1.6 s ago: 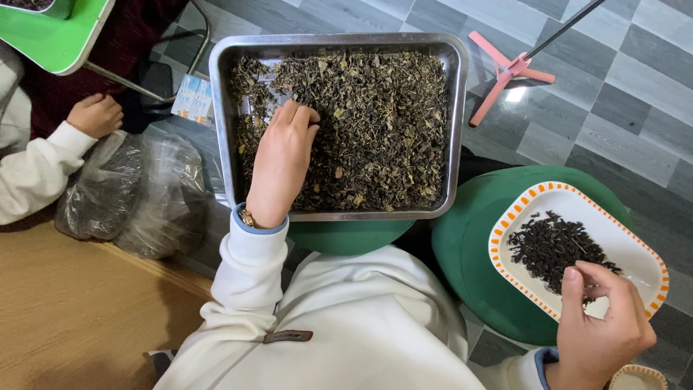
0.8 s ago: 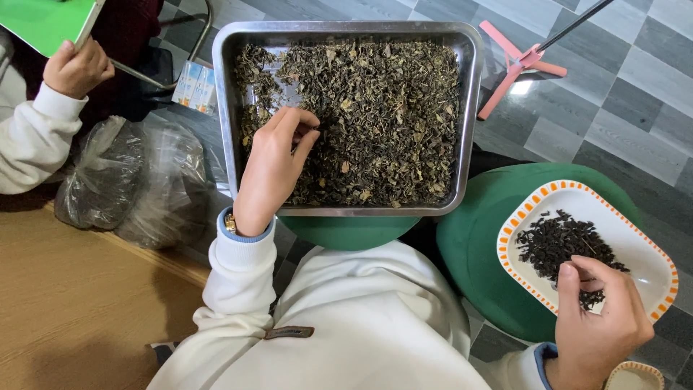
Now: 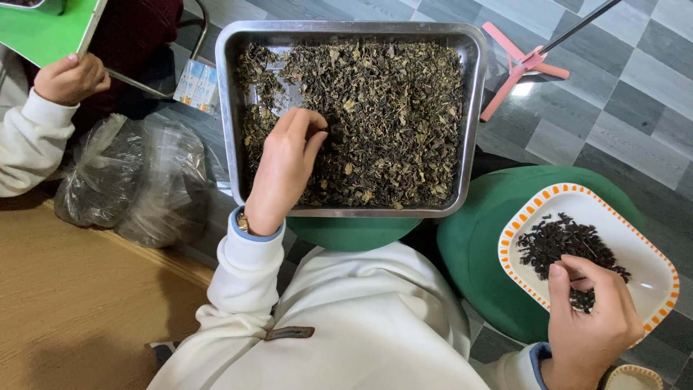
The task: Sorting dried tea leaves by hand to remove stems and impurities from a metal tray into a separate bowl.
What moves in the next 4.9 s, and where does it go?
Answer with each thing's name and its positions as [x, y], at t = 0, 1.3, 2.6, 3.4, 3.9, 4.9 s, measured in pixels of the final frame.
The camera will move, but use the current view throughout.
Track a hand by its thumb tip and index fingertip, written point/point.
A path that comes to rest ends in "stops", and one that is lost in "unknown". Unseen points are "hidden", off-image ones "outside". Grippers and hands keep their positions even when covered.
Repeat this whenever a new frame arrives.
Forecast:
left hand: [321, 133]/[321, 127] [329, 133]/[325, 132] [383, 156]/[386, 151] [392, 161]/[394, 153] [387, 153]/[387, 147] [351, 144]/[347, 143]
right hand: [565, 260]/[568, 258] [526, 244]/[527, 245] [398, 156]/[397, 149] [407, 155]/[405, 157] [408, 150]/[406, 154] [397, 154]/[400, 146]

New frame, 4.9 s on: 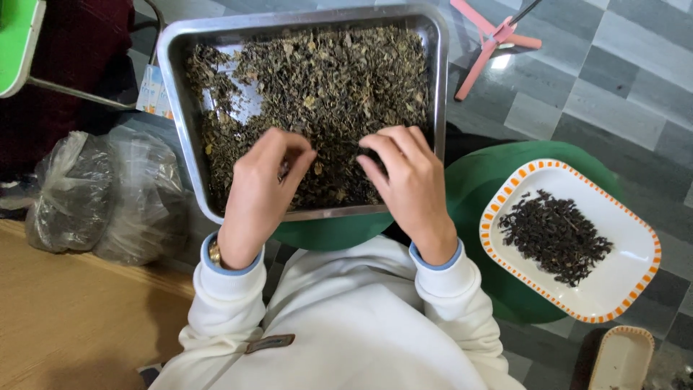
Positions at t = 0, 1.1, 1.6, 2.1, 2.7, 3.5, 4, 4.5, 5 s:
small dark tea leaf piece: hidden hidden [331, 145] [350, 159] [364, 168] [362, 180] hidden hidden hidden
left hand: [311, 149]/[306, 148] [310, 147]/[317, 145] [316, 150]/[322, 147] [342, 161]/[351, 147] [356, 168]/[366, 154] [365, 188]/[357, 180] [368, 204]/[366, 194] [325, 123]/[322, 115] [317, 101]/[344, 93]
right hand: [361, 153]/[362, 146] [338, 148]/[337, 143] [341, 146]/[333, 142] [356, 161]/[357, 153] [373, 162]/[365, 160] [372, 178]/[362, 179] [397, 193]/[388, 193] [606, 242]/[604, 231] [601, 238]/[598, 229]

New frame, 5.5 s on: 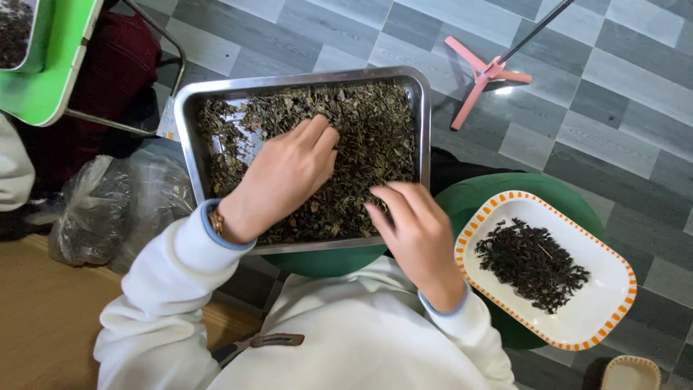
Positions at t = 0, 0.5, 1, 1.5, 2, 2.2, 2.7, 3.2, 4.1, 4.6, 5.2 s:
left hand: [329, 148]/[328, 148] [316, 172]/[311, 177] [311, 204]/[307, 218] [323, 216]/[324, 216] [335, 227]/[336, 225] [342, 233]/[344, 232] [283, 161]/[279, 155] [278, 106]/[296, 101] [291, 170]/[289, 163] [335, 246]/[336, 244] [266, 196]/[263, 184]
right hand: [370, 202]/[373, 192] [367, 176]/[373, 166] [370, 176]/[373, 175] [368, 185]/[373, 184] [342, 230]/[347, 231] [352, 233]/[353, 236] [552, 277]/[554, 270] [516, 271]/[518, 264] [422, 261]/[423, 254] [340, 232]/[346, 238] [536, 277]/[530, 267]

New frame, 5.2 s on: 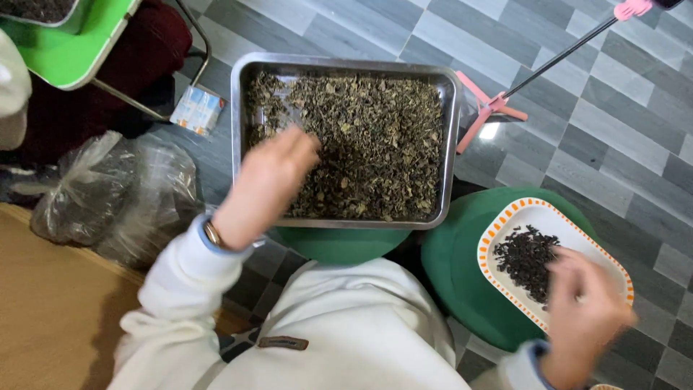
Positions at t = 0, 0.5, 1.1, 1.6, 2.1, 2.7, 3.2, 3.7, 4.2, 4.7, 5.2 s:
handful of dried tea leaves: hidden hidden hidden hidden [361, 138] [363, 121] [357, 116] [345, 121] [350, 124] [353, 123] [354, 114]
left hand: [315, 161]/[316, 147] [314, 145]/[328, 104] [326, 142]/[337, 132] [349, 193]/[342, 142] [362, 172]/[342, 112] [367, 143]/[348, 89] [352, 131]/[338, 93] [334, 115]/[339, 94] [331, 116]/[342, 98] [325, 111]/[345, 95] [351, 140]/[349, 81]
right hand: [567, 256]/[558, 250] [563, 261]/[557, 253] [547, 251]/[545, 246] [394, 201]/[402, 173] [373, 166]/[380, 107] [374, 151]/[371, 105] [362, 138]/[364, 96] [377, 141]/[375, 111] [361, 145]/[367, 131] [360, 138]/[361, 133] [366, 123]/[365, 122]

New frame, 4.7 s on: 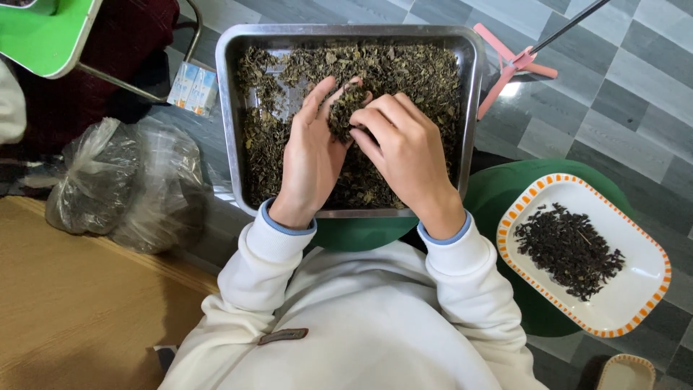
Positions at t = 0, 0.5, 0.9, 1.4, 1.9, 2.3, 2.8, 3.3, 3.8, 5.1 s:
handful of dried tea leaves: [345, 110] [345, 101] [331, 102] hidden hidden hidden hidden hidden hidden hidden
left hand: [311, 100]/[335, 76] [343, 133]/[337, 62] [330, 114]/[346, 76] [344, 135]/[355, 119] [356, 146]/[356, 138] [360, 145]/[358, 141] [360, 135]/[361, 143] [356, 148]/[359, 148] [341, 147]/[343, 148] [378, 163]/[366, 154]
right hand: [355, 127]/[355, 122] [360, 111]/[358, 110] [389, 102]/[387, 103] [404, 118]/[403, 119] [406, 127]/[406, 130] [452, 177]/[451, 178] [629, 280]/[631, 284] [407, 179]/[411, 174] [390, 154]/[398, 146] [393, 161]/[402, 150]

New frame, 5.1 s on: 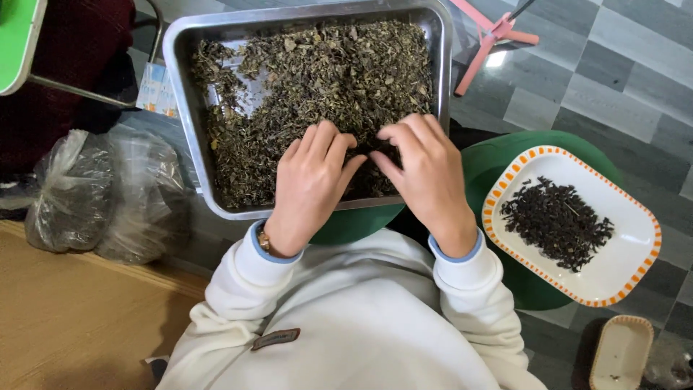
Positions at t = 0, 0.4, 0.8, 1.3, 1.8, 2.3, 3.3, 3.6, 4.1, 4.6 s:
thin dark tea stem: hidden hidden [377, 143] [479, 183] hidden hidden hidden hidden hidden hidden
left hand: [360, 153]/[346, 145] [351, 147]/[344, 138] [348, 140]/[344, 140] [346, 135]/[336, 141] [332, 137]/[350, 146] [341, 143]/[345, 147] [326, 140]/[333, 143] [327, 143]/[333, 147] [336, 143]/[340, 148] [332, 134]/[333, 137]
right hand: [376, 150]/[383, 137] [378, 148]/[383, 137] [379, 145]/[380, 140] [482, 180]/[481, 178] [608, 257]/[613, 251] [417, 162]/[424, 155] [400, 141]/[396, 132] [404, 144]/[402, 140] [401, 151]/[400, 145] [385, 124]/[384, 111]

